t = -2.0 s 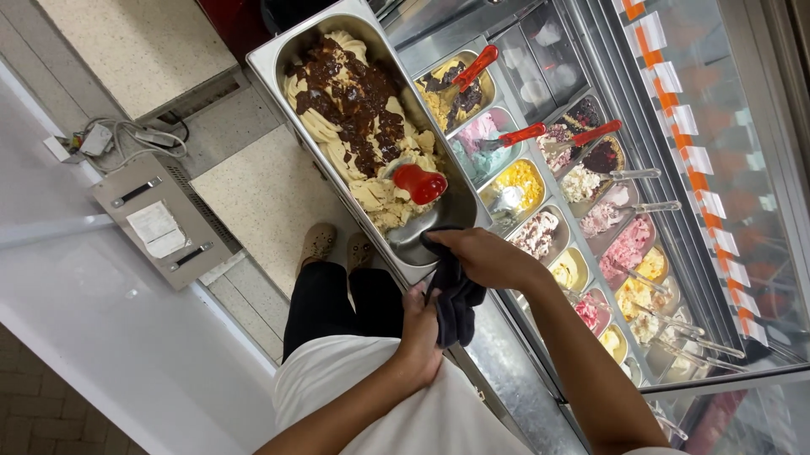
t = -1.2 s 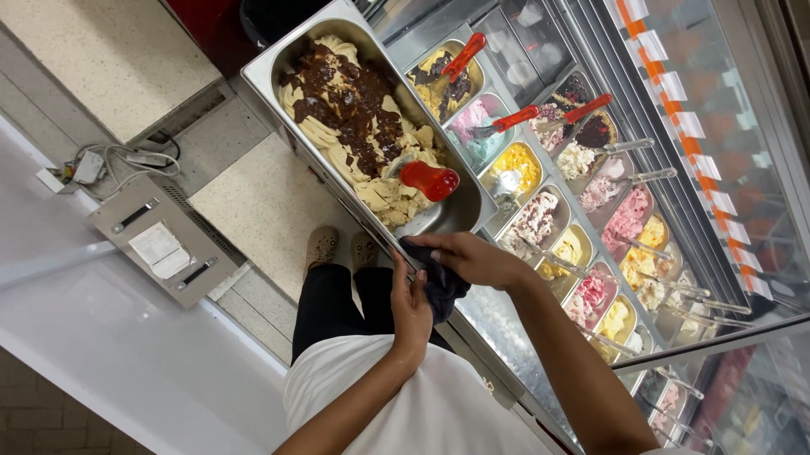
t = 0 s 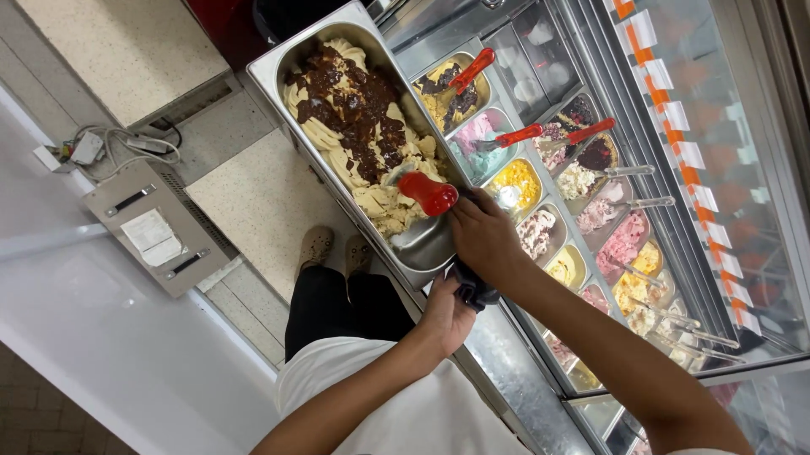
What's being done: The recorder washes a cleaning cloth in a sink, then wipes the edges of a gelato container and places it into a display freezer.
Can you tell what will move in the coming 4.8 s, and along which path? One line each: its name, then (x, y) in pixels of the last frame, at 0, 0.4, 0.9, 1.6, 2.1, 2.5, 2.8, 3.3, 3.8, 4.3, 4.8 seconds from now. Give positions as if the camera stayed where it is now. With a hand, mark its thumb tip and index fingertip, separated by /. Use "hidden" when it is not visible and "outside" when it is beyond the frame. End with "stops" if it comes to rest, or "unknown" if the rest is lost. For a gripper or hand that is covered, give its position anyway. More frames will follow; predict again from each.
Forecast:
dark cleaning cloth: (473, 286) (468, 281) (466, 280) (513, 280) (471, 252) (481, 239) (488, 253) (420, 295) (443, 283) (431, 301) (402, 276)
left hand: (460, 264)/(457, 259) (458, 263)/(458, 258) (454, 279)/(459, 268) (483, 301)/(497, 269) (458, 268)/(457, 262) (461, 263)/(462, 260) (475, 298)/(470, 266) (413, 301)/(410, 282) (418, 305)/(409, 285) (420, 317)/(408, 279) (403, 300)/(409, 262)
right hand: (458, 220)/(450, 214) (455, 227)/(452, 225) (444, 221)/(425, 195) (541, 238)/(525, 218) (470, 204)/(482, 185) (496, 173)/(505, 179) (505, 214)/(507, 192) (445, 244)/(449, 238) (494, 271)/(474, 263) (467, 285)/(459, 261) (407, 264)/(406, 244)

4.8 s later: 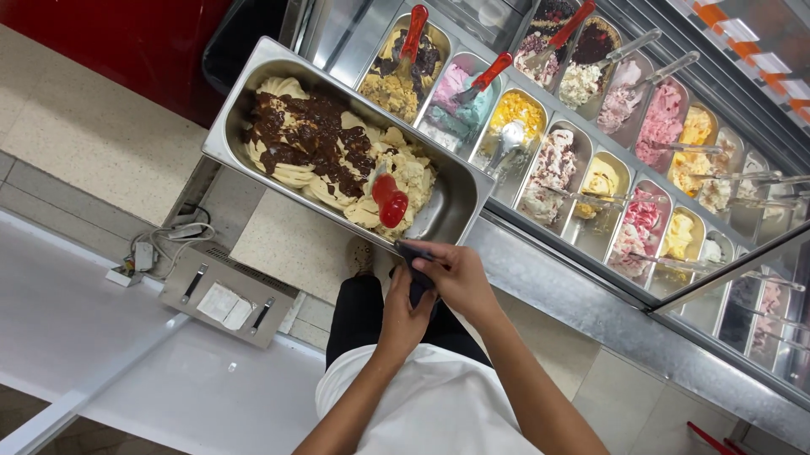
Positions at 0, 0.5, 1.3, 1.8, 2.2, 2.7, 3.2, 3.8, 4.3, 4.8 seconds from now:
dark cleaning cloth: (419, 272) (616, 316) outside outside outside (807, 361) (803, 368) outside (681, 307) (710, 263)
left hand: (432, 292)/(423, 254) (536, 350)/(552, 284) (772, 294)/(743, 272) outside (771, 324)/(751, 270) outside (784, 353)/(789, 351) outside (684, 284)/(672, 265) (665, 266)/(697, 233)
right hand: (416, 262)/(407, 243) (704, 319)/(685, 303) outside outside outside outside outside outside (711, 311)/(693, 294) (713, 295)/(755, 261)

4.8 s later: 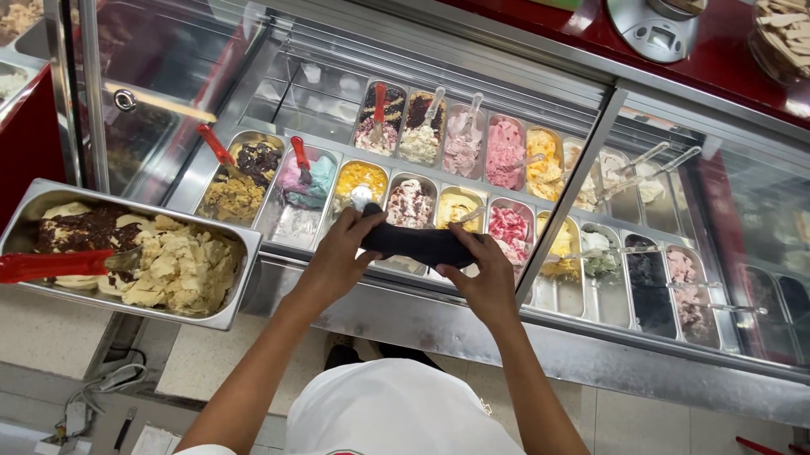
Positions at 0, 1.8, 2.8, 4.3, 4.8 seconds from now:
dark cleaning cloth: (415, 243) (346, 287) stops
white paper napkin: hidden hidden (245, 290) (162, 240) (209, 247)
left hand: (377, 256)/(386, 221) (337, 270)/(332, 258) (247, 332)/(239, 312) (185, 328)/(177, 322) (188, 308)/(180, 313)

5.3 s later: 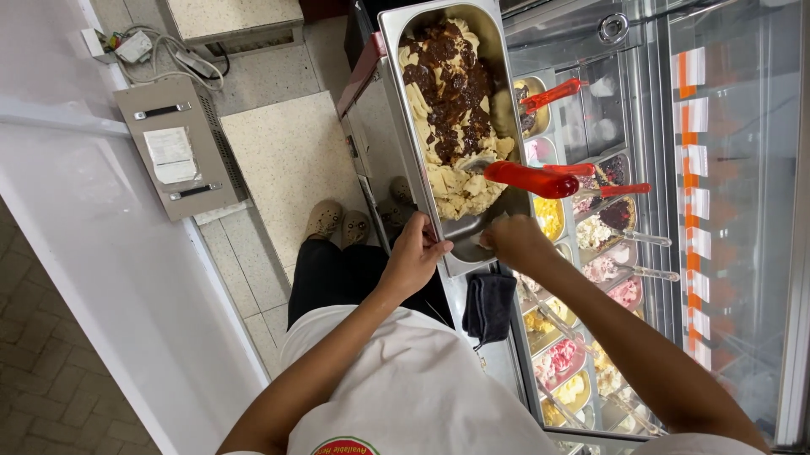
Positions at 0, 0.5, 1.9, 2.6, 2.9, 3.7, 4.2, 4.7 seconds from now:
white paper napkin: (485, 239) (465, 227) (457, 228) (449, 231) (442, 231) (497, 233) (441, 236) (529, 233)
left hand: (451, 242)/(433, 231) (442, 238)/(434, 239) (439, 236)/(431, 238) (442, 236)/(433, 239) (441, 236)/(432, 239) (436, 240)/(430, 240) (432, 238)/(426, 237) (439, 239)/(431, 237)
right hand: (492, 243)/(492, 248) (469, 241)/(475, 245) (460, 250)/(455, 251) (468, 252)/(454, 255) (457, 253)/(445, 255) (519, 246)/(494, 243) (457, 253)/(452, 258) (547, 242)/(527, 227)

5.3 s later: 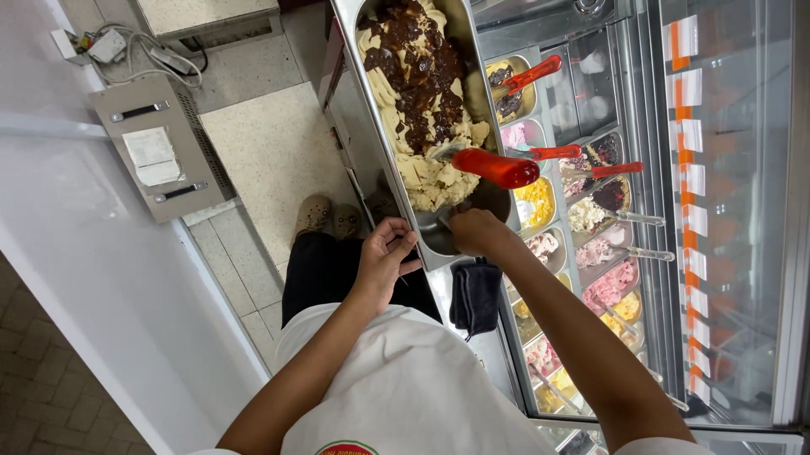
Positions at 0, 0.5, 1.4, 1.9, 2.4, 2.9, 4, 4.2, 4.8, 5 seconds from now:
white paper napkin: (448, 220) (442, 216) (433, 227) (436, 221) (436, 228) hidden (509, 212) (480, 243) outside outside
left hand: (417, 233)/(411, 232) (419, 234)/(413, 234) (420, 234)/(415, 234) (419, 235)/(413, 236) (420, 233)/(415, 233) (419, 234)/(414, 234) (396, 224)/(415, 227) (382, 206)/(420, 219) (264, 115)/(258, 91) (240, 48)/(248, 40)
right hand: (460, 231)/(461, 238) (453, 238)/(441, 239) (438, 244)/(430, 242) (454, 245)/(430, 229) (447, 242)/(438, 243) (474, 229)/(464, 219) (526, 217)/(506, 212) (496, 246)/(485, 243) outside outside

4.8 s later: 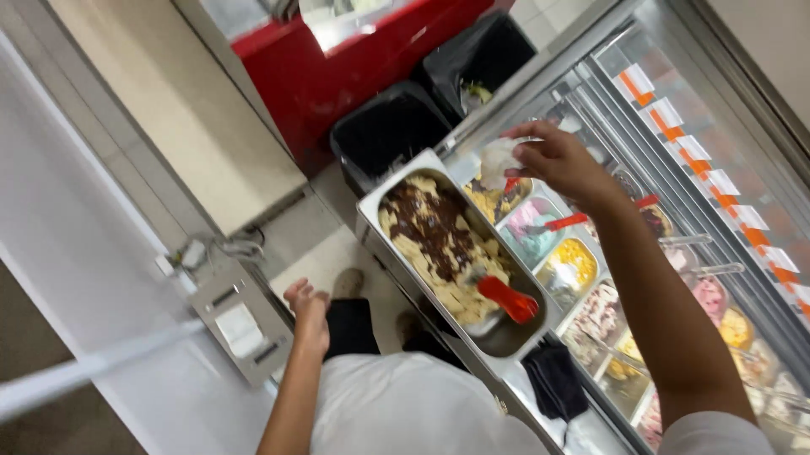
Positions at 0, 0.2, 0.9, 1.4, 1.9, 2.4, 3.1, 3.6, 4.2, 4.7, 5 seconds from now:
steel pan of chocolate-topped gelato with red spatula: (456, 257) (456, 257) (456, 257) (456, 257) (456, 257) (457, 260) (652, 239) (644, 197) (612, 191) (597, 186) (585, 177)
white paper napkin: (499, 161) (455, 72) hidden hidden hidden hidden hidden hidden hidden hidden hidden
sliding glass freezer door: (658, 253) (658, 253) (658, 253) (679, 272) (771, 399) (781, 426) (781, 426) (781, 426) (781, 426) hidden hidden
left hand: (322, 293)/(313, 276) (296, 257)/(300, 247) (336, 226)/(333, 230) (363, 237)/(385, 246) (358, 231)/(373, 230) (363, 213)/(376, 218) (549, 166)/(552, 172) (581, 126)/(581, 138) (569, 128)/(563, 146) (565, 133)/(569, 145) (549, 156)/(559, 180)
right hand: (518, 148)/(505, 135) (459, 67)/(462, 53) (568, 146)/(561, 139) (545, 132)/(553, 140) (660, 300)/(661, 294) (540, 281)/(538, 281) (716, 272)/(737, 274) (698, 205)/(719, 216) (653, 192)/(660, 202) (630, 191)/(633, 201) (615, 178)/(634, 190)

